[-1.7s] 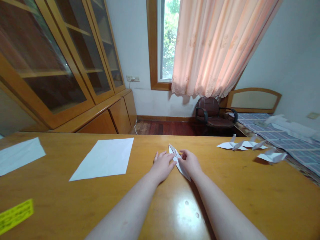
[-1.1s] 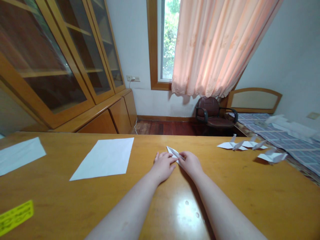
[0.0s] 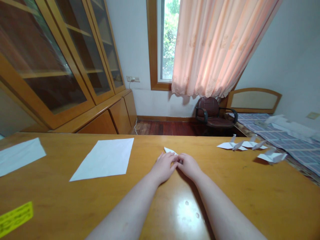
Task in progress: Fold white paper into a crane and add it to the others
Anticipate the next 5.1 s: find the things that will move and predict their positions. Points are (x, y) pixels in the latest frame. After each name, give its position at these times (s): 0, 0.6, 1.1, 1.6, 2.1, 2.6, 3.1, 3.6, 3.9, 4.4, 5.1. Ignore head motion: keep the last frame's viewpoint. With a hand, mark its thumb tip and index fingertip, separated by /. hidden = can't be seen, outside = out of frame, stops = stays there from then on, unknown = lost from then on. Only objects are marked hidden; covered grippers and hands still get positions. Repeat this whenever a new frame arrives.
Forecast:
white folded paper crane: (171, 151) (172, 156) (172, 156) (172, 157) (171, 157) (172, 158) (172, 158) (177, 154) (177, 153) (177, 155) (177, 163)
left hand: (176, 163)/(178, 157) (175, 164)/(170, 152) (173, 162)/(167, 151) (170, 160)/(168, 152) (170, 160)/(170, 155) (169, 159)/(172, 153) (170, 157)/(169, 149) (179, 160)/(176, 160) (175, 155)/(175, 157) (175, 156)/(175, 158) (176, 159)/(177, 153)
right hand: (176, 163)/(176, 164) (175, 162)/(174, 163) (174, 164)/(174, 160) (176, 162)/(174, 160) (173, 165)/(172, 161) (175, 162)/(173, 160) (175, 160)/(176, 163) (178, 154)/(178, 157) (176, 155)/(177, 156) (174, 157)/(174, 156) (177, 154)/(174, 157)

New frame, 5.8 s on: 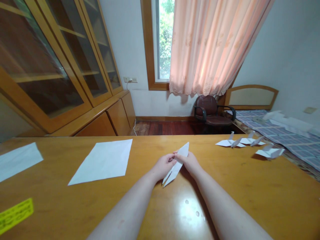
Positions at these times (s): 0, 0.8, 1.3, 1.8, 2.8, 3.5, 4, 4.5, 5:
white folded paper crane: (177, 165) (178, 166) (175, 157) (170, 152) (167, 149) (161, 147) (167, 150) (167, 148) (175, 149)
left hand: (178, 161)/(182, 156) (180, 168)/(181, 166) (176, 159)/(177, 157) (173, 153)/(172, 151) (171, 150)/(169, 149) (163, 147)/(162, 145) (170, 150)/(168, 148) (165, 148)/(163, 147) (171, 152)/(170, 151)
right hand: (175, 155)/(173, 153) (179, 150)/(174, 155) (183, 147)/(178, 153) (170, 164)/(170, 166) (170, 166)/(171, 170) (170, 169)/(170, 173) (170, 164)/(170, 165) (176, 153)/(178, 155) (184, 147)/(186, 149)

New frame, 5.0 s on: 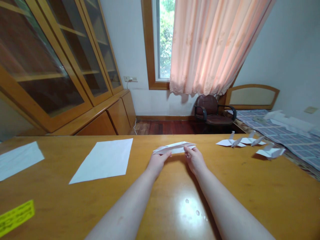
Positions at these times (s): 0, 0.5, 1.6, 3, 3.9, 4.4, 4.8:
white folded paper crane: (175, 148) (178, 150) (178, 151) (177, 153) (179, 159) (180, 159) (177, 161)
left hand: (172, 152)/(171, 150) (164, 148)/(177, 151) (172, 154)/(173, 151) (171, 154)/(173, 153) (173, 159)/(178, 154) (176, 160)/(179, 156) (177, 157)/(177, 159)
right hand: (185, 147)/(187, 148) (185, 147)/(184, 144) (177, 152)/(176, 152) (176, 153)/(176, 155) (181, 149)/(180, 153) (179, 150)/(179, 154) (176, 153)/(175, 156)

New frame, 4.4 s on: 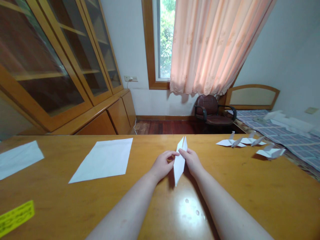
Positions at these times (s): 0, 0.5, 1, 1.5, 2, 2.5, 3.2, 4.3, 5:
white folded paper crane: (180, 159) (177, 161) stops
left hand: (176, 160)/(179, 156) (177, 157)/(177, 159) (174, 155)/(173, 156) (173, 155)/(171, 153) (173, 153)/(173, 152) (172, 153)/(172, 152) (172, 153)/(170, 151) (176, 159)/(175, 153) (175, 158)/(175, 152)
right hand: (179, 150)/(179, 153) (176, 153)/(175, 156) (181, 150)/(175, 158) (174, 154)/(173, 157) (175, 154)/(175, 160) (174, 155)/(174, 160) (176, 152)/(177, 159) (177, 151)/(177, 158) (176, 152)/(174, 157)

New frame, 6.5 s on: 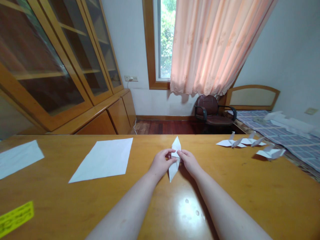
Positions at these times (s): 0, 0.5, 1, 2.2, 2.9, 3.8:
white folded paper crane: (175, 157) (171, 155) (171, 158) (171, 164) (171, 159) (172, 158)
left hand: (176, 160)/(175, 152) (173, 156)/(173, 152) stops
right hand: (177, 151)/(175, 156) (176, 152)/(175, 159) (175, 154)/(175, 149) (175, 154)/(173, 155) (175, 155)/(175, 151) (176, 154)/(176, 151)

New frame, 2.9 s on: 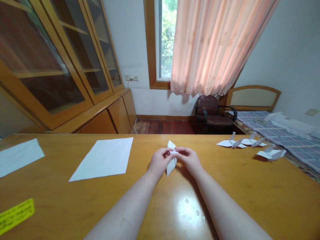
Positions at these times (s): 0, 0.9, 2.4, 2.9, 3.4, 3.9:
right hand: (176, 155)/(176, 151) (176, 153)/(177, 151) (178, 153)/(177, 155) (174, 155)/(176, 160) (178, 152)/(179, 158) (171, 160)/(173, 164)

